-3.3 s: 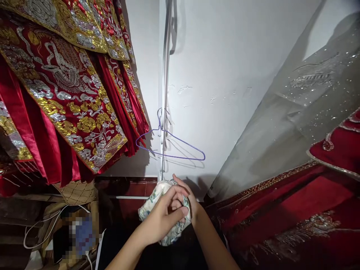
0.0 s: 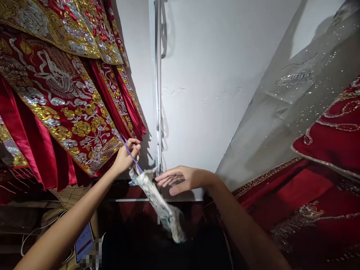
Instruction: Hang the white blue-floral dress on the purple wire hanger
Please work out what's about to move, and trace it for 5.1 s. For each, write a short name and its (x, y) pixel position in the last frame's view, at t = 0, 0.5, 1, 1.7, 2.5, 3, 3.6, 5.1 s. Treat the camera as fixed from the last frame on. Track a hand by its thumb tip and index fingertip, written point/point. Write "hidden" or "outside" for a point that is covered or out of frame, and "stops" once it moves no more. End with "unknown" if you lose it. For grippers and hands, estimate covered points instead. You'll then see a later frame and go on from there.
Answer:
white blue-floral dress: (161, 205) (131, 232) (164, 180) (148, 180) (150, 186) (161, 171) (153, 173) (170, 206)
purple wire hanger: (131, 156) (149, 176) (154, 143) stops
left hand: (141, 146)/(140, 144) (173, 157)/(175, 151) (139, 174)/(141, 170) (150, 200)/(152, 195) (128, 202)/(121, 197) (162, 203)/(163, 200) (157, 191)/(155, 179) (158, 185)/(160, 188)
right hand: (174, 196)/(157, 181) (161, 188)/(171, 163) (166, 150)/(177, 127) (161, 182)/(162, 192) (164, 196)/(167, 205) (164, 195)/(161, 202) (162, 155)/(158, 161) (176, 198)/(176, 207)

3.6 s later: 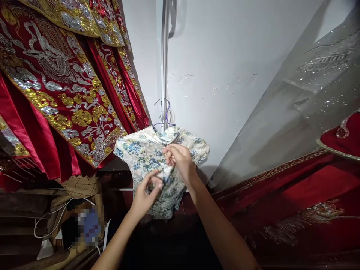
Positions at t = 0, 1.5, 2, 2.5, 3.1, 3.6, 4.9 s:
white blue-floral dress: (157, 165) (175, 198) (171, 221) (175, 212) (160, 196) (172, 179) (179, 182)
purple wire hanger: (162, 126) (162, 126) (162, 126) (162, 126) (162, 126) (177, 136) (169, 129)
left hand: (161, 183)/(159, 171) (163, 178)/(165, 180) (177, 191)/(180, 174) (155, 202)/(145, 210) (132, 188)/(126, 195) (136, 147)/(136, 147) (144, 141)/(144, 136)
right hand: (167, 147)/(163, 153) (180, 190)/(180, 199) unknown

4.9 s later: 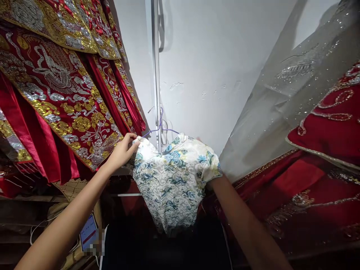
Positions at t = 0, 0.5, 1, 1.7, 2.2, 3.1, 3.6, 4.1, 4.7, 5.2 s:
white blue-floral dress: (172, 181) (170, 175) (161, 186) (147, 191) (162, 174) (156, 163) (156, 174) (159, 177) (165, 166) (168, 176)
purple wire hanger: (161, 133) (163, 125) (140, 126) (126, 156) (148, 131) (155, 138) stops
left hand: (139, 144)/(139, 140) (136, 131)/(141, 128) (143, 144)/(151, 141) (117, 151)/(116, 143) (155, 172)/(153, 160) (166, 185)/(162, 176) (155, 133)/(147, 128) (159, 147)/(150, 149) (149, 161)/(142, 157) (136, 140)/(136, 137)
right hand: (203, 140)/(194, 143) (211, 140)/(206, 144) (182, 190)/(182, 191) (175, 152)/(173, 158) (196, 137)/(193, 138) (164, 189)/(162, 185) (163, 186)/(167, 192) (165, 146)/(160, 141) (199, 135)/(197, 142) (206, 173)/(210, 175)

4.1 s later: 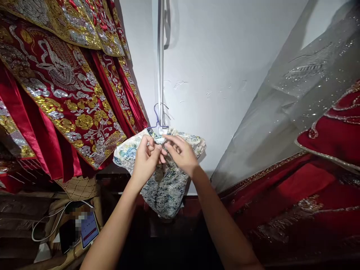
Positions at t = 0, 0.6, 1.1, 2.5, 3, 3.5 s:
white blue-floral dress: (163, 176) (168, 166) (171, 176) (166, 224) (165, 191) (158, 180)
purple wire hanger: (159, 125) (159, 125) (159, 125) (159, 125) (159, 125) (163, 138)
left hand: (163, 147)/(154, 148) (152, 160)/(145, 156) (139, 139)/(139, 136) (160, 188)/(167, 190) (150, 189)/(147, 197) (128, 157)/(129, 160)
right hand: (169, 146)/(164, 140) (205, 135)/(202, 143) (210, 174)/(213, 176) (155, 210)/(157, 207) (172, 152)/(168, 144) (178, 156)/(180, 158)

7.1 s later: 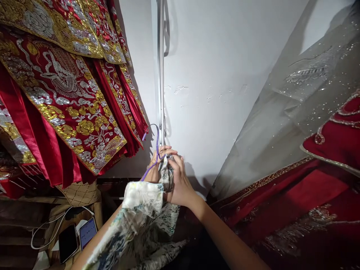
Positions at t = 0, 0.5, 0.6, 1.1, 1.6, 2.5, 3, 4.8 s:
white blue-floral dress: (141, 221) (164, 174) (163, 175) (152, 181) (155, 183) (166, 175) (157, 176) (168, 213)
purple wire hanger: (153, 167) (179, 132) (170, 131) (161, 143) stops
left hand: (157, 158)/(178, 155) (121, 177)/(147, 171) (124, 177)/(141, 173) (136, 191)/(139, 188) (137, 196)/(144, 192) (166, 205)/(167, 205) (165, 207)/(167, 211) (168, 187)/(170, 190)
right hand: (159, 191)/(168, 159) (183, 151)/(190, 129) (175, 150)/(179, 128) (167, 177)/(167, 179) (156, 194)/(156, 205) (164, 204)/(162, 214) (176, 146)/(171, 151) (177, 180)/(163, 186)

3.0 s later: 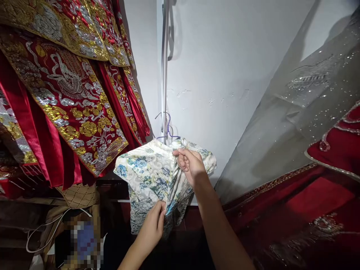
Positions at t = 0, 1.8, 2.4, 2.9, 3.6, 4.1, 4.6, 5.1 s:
white blue-floral dress: (159, 178) (169, 217) (163, 199) (160, 208) (158, 194) (178, 190) (176, 186) (182, 192)
purple wire hanger: (167, 137) (167, 137) (167, 137) (167, 137) (176, 151) (167, 137) (168, 138) (170, 145)
left hand: (166, 211)/(168, 216) (169, 191)/(172, 194) (148, 200)/(146, 209) (149, 212)/(156, 199) (139, 152)/(146, 142) (138, 146)/(136, 144) (134, 155)/(133, 160) (156, 147)/(161, 141)
right hand: (178, 149)/(173, 154) (179, 184)/(164, 189) (173, 155)/(169, 151) (176, 160)/(173, 152) (182, 177)/(179, 171) (207, 155)/(207, 155) unknown

